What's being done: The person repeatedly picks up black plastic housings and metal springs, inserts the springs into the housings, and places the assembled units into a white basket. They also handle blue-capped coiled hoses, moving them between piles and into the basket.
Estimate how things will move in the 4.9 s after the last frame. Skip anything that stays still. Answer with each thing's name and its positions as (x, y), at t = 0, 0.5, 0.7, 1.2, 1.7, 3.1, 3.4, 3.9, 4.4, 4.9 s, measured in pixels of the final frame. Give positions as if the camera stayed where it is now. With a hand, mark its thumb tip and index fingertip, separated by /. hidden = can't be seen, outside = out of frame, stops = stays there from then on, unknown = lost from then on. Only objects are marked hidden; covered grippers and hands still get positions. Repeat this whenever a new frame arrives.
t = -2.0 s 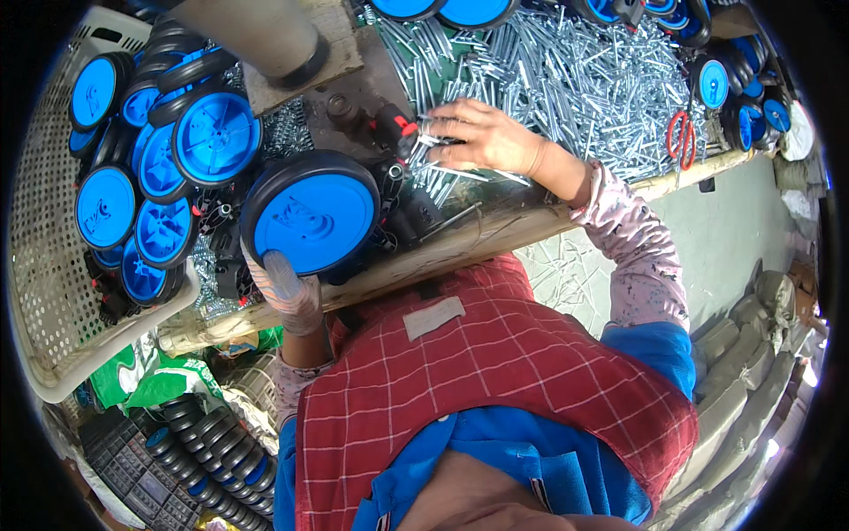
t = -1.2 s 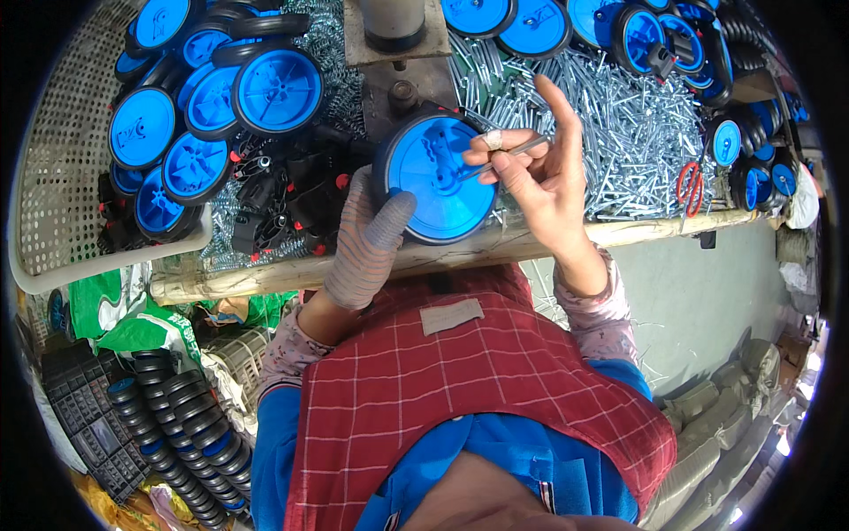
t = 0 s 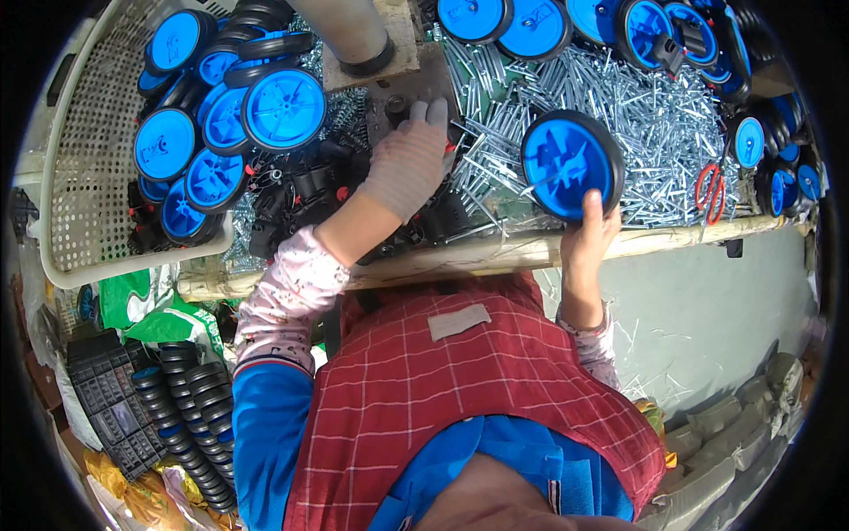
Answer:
blue wheel with black tire: (570, 166) (495, 86) (494, 86) (489, 88) (447, 93) hidden hidden hidden hidden hidden
blue wheel with black tire: (284, 109) (284, 109) (284, 109) (284, 109) (284, 109) (429, 176) (430, 173) (427, 191) (533, 121) (494, 78)
silver metal axle pin: (547, 178) (467, 76) (458, 78) (444, 87) (389, 91) hidden hidden hidden hidden hidden
silver metal axle pin: hidden hidden hidden hidden hidden (431, 163) (424, 144) (414, 190) (509, 134) (457, 64)
black plastic housing with red tab: (443, 143) (478, 170) (468, 172) (399, 105) (403, 109) hidden hidden hidden hidden hidden
black plastic housing with red tab: hidden hidden hidden hidden hidden hidden hidden hidden (312, 170) (455, 160)
left hand: (448, 157)/(434, 117) (473, 200)/(457, 171) (474, 198)/(465, 162) (402, 108)/(407, 105) (397, 139)/(388, 122) (380, 180)/(397, 159) (380, 178)/(402, 157) (371, 189)/(407, 166) (323, 180)/(309, 156) (461, 180)/(445, 146)
right hand: (595, 191)/(596, 167) (534, 112)/(523, 90) (522, 113)/(516, 94) (491, 102)/(495, 94) (422, 118)/(457, 74) (467, 164)/(466, 147) (442, 163)/(436, 131) (441, 274)/(408, 182) (562, 142)/(554, 129) (519, 96)/(512, 85)

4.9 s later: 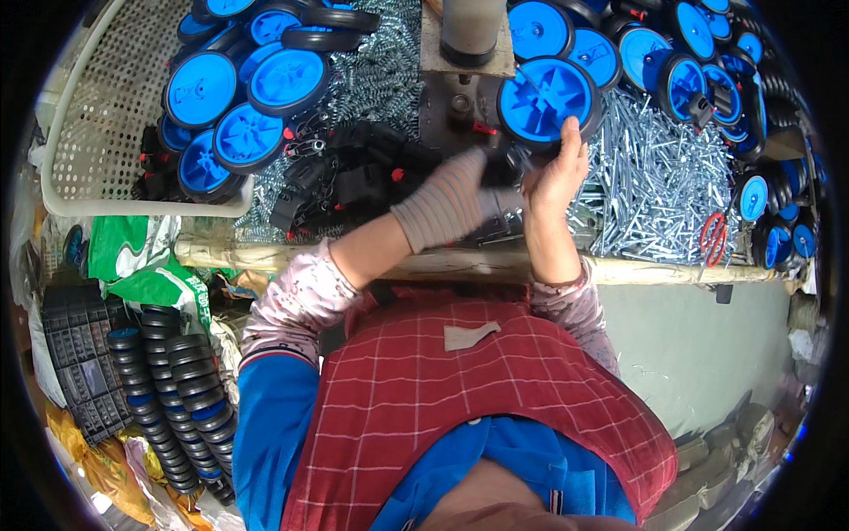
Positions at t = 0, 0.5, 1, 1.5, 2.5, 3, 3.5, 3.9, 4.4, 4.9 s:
blue wheel with black tire: (548, 101) (534, 108) (527, 112) hidden hidden hidden hidden hidden hidden hidden
blue wheel with black tire: (340, 19) (340, 19) (335, 11) (350, 54) (524, 158) (563, 150) (538, 94) (546, 112) (510, 103) hidden
blue wheel with black tire: (321, 40) (321, 40) (321, 40) (321, 40) (321, 40) (321, 40) (321, 40) (321, 40) (321, 40) (334, 25)
silver metal axle pin: (523, 80) (492, 99) hidden hidden hidden hidden hidden hidden hidden hidden
silver metal axle pin: hidden hidden hidden (522, 182) (494, 205) (537, 160) (508, 95) (507, 100) (450, 88) hidden
black plastic housing with red tab: (504, 167) (461, 102) (487, 121) hidden hidden hidden hidden hidden hidden hidden
black plastic housing with red tab: hidden hidden hidden hidden hidden hidden (511, 167) (463, 105) (471, 110) hidden
left hand: (509, 186)/(495, 152) (483, 108)/(476, 115) (376, 35)/(367, 12) (334, 57)/(328, 47) (397, 166)/(401, 128) (314, 129)/(295, 113) (513, 196)/(499, 153) (469, 112)/(459, 108) (440, 108)/(430, 99) (331, 42)/(309, 32)
right hand: (574, 122)/(565, 110) (522, 123)/(535, 110) (541, 94)/(558, 90) (539, 181)/(540, 172) (542, 207)/(557, 161) (586, 165)/(581, 159) (565, 110)/(554, 102) (550, 125)/(554, 116) (494, 120)/(532, 87) (557, 103)/(556, 89)

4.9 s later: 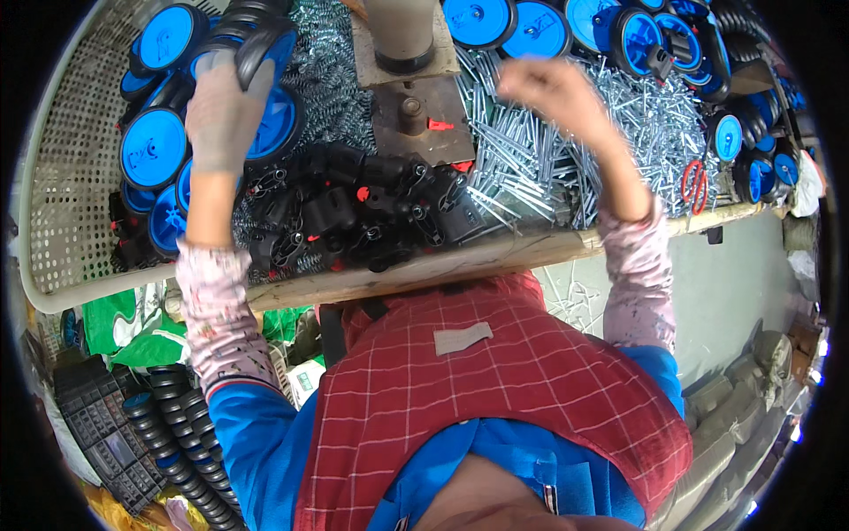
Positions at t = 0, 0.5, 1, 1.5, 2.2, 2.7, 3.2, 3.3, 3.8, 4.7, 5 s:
blue wheel with black tire: (265, 56) (426, 162) (459, 174) (518, 127) (497, 94) (471, 92) hidden hidden hidden hidden hidden
blue wheel with black tire: (271, 123) (271, 123) (271, 123) (271, 123) (271, 123) (270, 118) (286, 126) (334, 150) (432, 179) (503, 113) (497, 76)
silver metal axle pin: hidden (468, 137) (480, 144) (489, 150) (447, 93) (410, 104) hidden hidden hidden hidden hidden
silver metal axle pin: hidden hidden hidden hidden hidden hidden hidden (493, 132) (441, 160) (493, 108) (466, 80)
black plastic housing with red tab: hidden hidden hidden (315, 146) (408, 111) (432, 116) hidden hidden hidden hidden hidden
black plastic housing with red tab: hidden hidden hidden hidden hidden hidden hidden hidden hidden (405, 165) (474, 159)
left hand: (266, 75)/(242, 69) (383, 158)/(394, 139) (381, 197)/(391, 163) (318, 164)/(317, 136) (412, 94)/(395, 100) (315, 145)/(299, 127) (280, 139)/(249, 125) (298, 155)/(278, 142) (397, 173)/(411, 156) (427, 190)/(393, 143) (482, 178)/(478, 162)
right hand: (509, 85)/(505, 70) (483, 117)/(475, 97) (485, 231)/(474, 155) (542, 139)/(539, 132) (488, 113)/(496, 97) (463, 105)/(485, 75) (498, 141)/(503, 133) (498, 158)/(504, 154) (462, 211)/(448, 128) (547, 125)/(530, 104) (521, 93)/(511, 83)

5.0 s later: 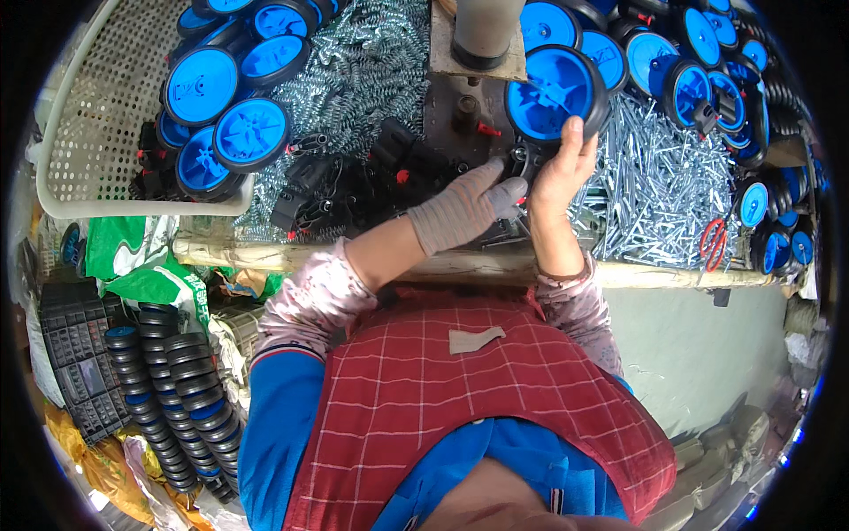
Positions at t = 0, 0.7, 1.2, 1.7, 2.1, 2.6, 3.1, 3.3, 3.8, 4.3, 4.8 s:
blue wheel with black tire: (554, 96) (514, 111) hidden hidden hidden hidden hidden hidden hidden hidden hidden
blue wheel with black tire: (275, 60) (275, 60) (272, 57) (427, 145) (469, 163) (570, 157) (562, 130) (550, 117) (504, 110) hidden hidden
blue wheel with black tire: (252, 134) (252, 134) (252, 134) (252, 134) (252, 134) (252, 134) (252, 134) (252, 134) (252, 134) (256, 124) (451, 144)
silver metal axle pin: (525, 93) (459, 92) hidden hidden hidden hidden hidden hidden hidden hidden hidden
silver metal axle pin: hidden hidden hidden (541, 154) (539, 166) (536, 183) (542, 123) (512, 106) (455, 93) hidden hidden
black plastic housing with red tab: (516, 169) (470, 109) hidden hidden hidden hidden hidden hidden hidden hidden hidden
black plastic housing with red tab: (394, 143) (394, 143) (394, 143) (394, 143) (394, 143) (400, 142) (458, 117) (464, 105) (470, 113) hidden hidden
left hand: (521, 188)/(518, 173) (489, 114)/(481, 119) (275, 81)/(271, 67) (384, 143)/(390, 121) (456, 168)/(454, 148) (401, 167)/(385, 122) (456, 136)/(440, 109) (473, 120)/(458, 112) (461, 137)/(452, 111) (253, 158)/(248, 135) (410, 140)/(419, 119)
right hand: (574, 117)/(566, 106) (502, 125)/(536, 94) (669, 39)/(650, 30) (541, 171)/(550, 169) (482, 217)/(465, 155) (580, 190)/(587, 175) (585, 147)/(579, 138) (554, 132)/(554, 126) (495, 131)/(531, 94) (648, 54)/(636, 40) (551, 163)/(556, 155)

